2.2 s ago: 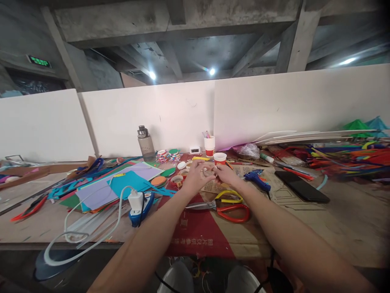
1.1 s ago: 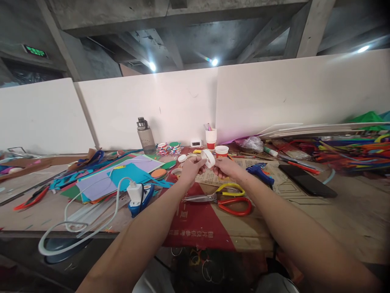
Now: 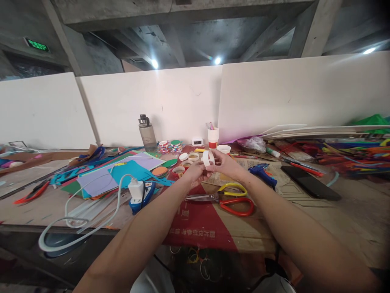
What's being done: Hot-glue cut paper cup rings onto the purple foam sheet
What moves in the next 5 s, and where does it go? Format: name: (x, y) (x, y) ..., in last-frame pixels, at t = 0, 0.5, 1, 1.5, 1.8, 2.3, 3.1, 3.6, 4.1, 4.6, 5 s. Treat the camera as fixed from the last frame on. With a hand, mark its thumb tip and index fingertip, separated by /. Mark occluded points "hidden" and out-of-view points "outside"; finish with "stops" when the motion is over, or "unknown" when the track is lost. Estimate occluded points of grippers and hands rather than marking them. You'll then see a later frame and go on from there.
white paper cup ring: (208, 160) (210, 170) (211, 170) (210, 172) (210, 171) (209, 170) (209, 169) (211, 171) stops
left hand: (216, 163)/(213, 167) (209, 163)/(208, 165) (213, 176)/(210, 172) (215, 179)/(212, 166) stops
right hand: (206, 169)/(203, 154) (210, 179)/(210, 163) (215, 179)/(208, 167) (216, 169)/(209, 163) (215, 168)/(211, 159) (212, 162)/(207, 156) (213, 161)/(208, 160) (214, 161)/(209, 162) (215, 161)/(210, 160) (213, 162)/(208, 162) (214, 162)/(208, 162)

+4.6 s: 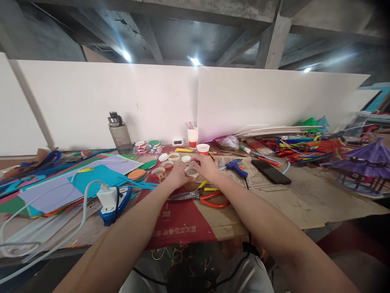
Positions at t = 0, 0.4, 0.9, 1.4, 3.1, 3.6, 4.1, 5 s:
white paper cup ring: (191, 172) (190, 172) (186, 154) (179, 152) (181, 151) (186, 157) (187, 162) (190, 163)
red and yellow scissors: (204, 195) (204, 195) (204, 195) (204, 195) (262, 185) (320, 191) (303, 190) (303, 190)
purple foam sheet: (218, 140) (218, 140) (218, 140) (218, 140) (218, 140) (218, 140) (218, 140) (214, 128)
left hand: (194, 179)/(193, 167) (193, 179)/(192, 170) (187, 154)/(187, 161) (183, 151)/(181, 158) (184, 150)/(180, 155) (189, 160)/(185, 164) (190, 167)/(184, 169) (191, 169)/(189, 171)
right hand: (194, 162)/(189, 162) (194, 162)/(188, 162) (197, 160)/(195, 157) (192, 150)/(189, 149) (265, 186)/(264, 176) (319, 189)/(317, 185) (284, 162)/(288, 169) (223, 130)/(219, 126)

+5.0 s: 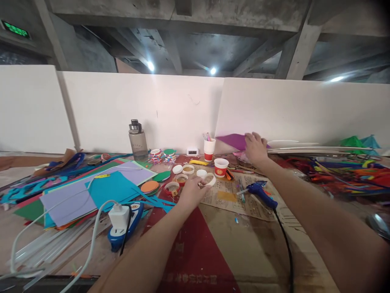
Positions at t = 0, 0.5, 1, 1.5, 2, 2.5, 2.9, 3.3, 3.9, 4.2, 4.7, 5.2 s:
white paper cup ring: (208, 180) (183, 153) (205, 175) (205, 194) (203, 197) stops
purple foam sheet: (236, 142) (238, 171) (219, 228) (218, 237) (219, 240) (228, 251) stops
left hand: (209, 187)/(206, 189) (186, 156)/(184, 160) (205, 182)/(202, 176) (203, 196)/(203, 178) (190, 188)/(192, 192) (194, 186)/(191, 191) (195, 187)/(193, 193) (191, 195)/(196, 193) (191, 195)/(193, 194) (191, 194)/(192, 194) (198, 182)/(194, 189) (195, 185)/(195, 190)
right hand: (247, 145)/(242, 140) (265, 143)/(261, 134) (230, 193)/(227, 189) (207, 203)/(207, 184) (208, 206)/(206, 189) (207, 211)/(204, 190) (208, 208)/(205, 192) (206, 209)/(204, 188) (205, 211)/(204, 186) (204, 210)/(203, 185) (210, 208)/(206, 188) (204, 208)/(204, 185)

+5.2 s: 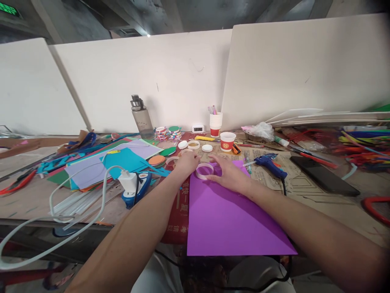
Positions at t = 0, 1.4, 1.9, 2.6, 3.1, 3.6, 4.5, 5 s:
white paper cup ring: (205, 171) (207, 172) (206, 171) (205, 171) (208, 167) (218, 157) (203, 157) hidden
left hand: (199, 157)/(198, 163) (197, 144)/(199, 146) (199, 147)/(200, 150) (211, 168)/(208, 163) (210, 176)/(210, 158) (210, 156)/(204, 156) (223, 181)/(218, 178) (223, 181)/(219, 176)
right hand: (207, 178)/(207, 157) (205, 179)/(207, 156) (210, 179)/(207, 156) (217, 167)/(214, 151) (218, 169)/(212, 165) (223, 164)/(223, 166) (204, 161)/(206, 159) (194, 156)/(191, 154)

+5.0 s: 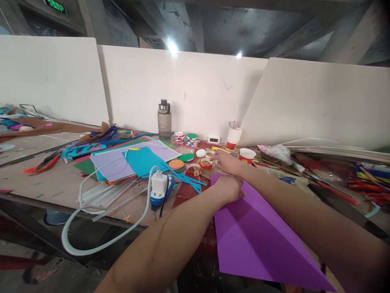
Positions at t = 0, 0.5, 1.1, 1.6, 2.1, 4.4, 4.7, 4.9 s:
red paper cup ring: (207, 164) (208, 163) (235, 164) (236, 165) (244, 162) (221, 180) stops
left hand: (245, 196)/(238, 190) (244, 197)/(241, 188) (236, 155)/(235, 162) (236, 160)/(232, 164) (232, 158)/(228, 163) (216, 169)/(215, 172) (216, 168)/(215, 172) (225, 173)/(220, 173)
right hand: (214, 165)/(210, 162) (210, 166)/(212, 166) (238, 169)/(237, 172) (244, 168)/(241, 172) (249, 166)/(245, 169) (227, 184)/(224, 178) (228, 183)/(225, 175) (236, 174)/(233, 171)

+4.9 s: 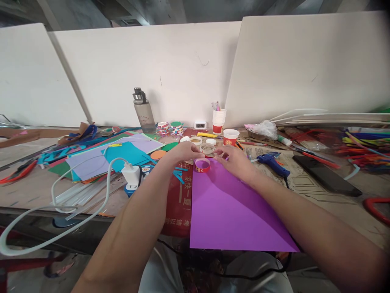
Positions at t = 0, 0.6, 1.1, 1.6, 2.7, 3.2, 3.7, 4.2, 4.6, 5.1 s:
left hand: (203, 158)/(200, 158) (204, 174)/(206, 162) (205, 174)/(201, 156) (204, 175)/(201, 161) (208, 173)/(204, 159) stops
right hand: (215, 158)/(212, 154) (217, 156)/(215, 156) (213, 159)/(210, 159) (213, 165)/(208, 165) (215, 157)/(210, 152) (216, 165)/(210, 163) (215, 170)/(208, 161) stops

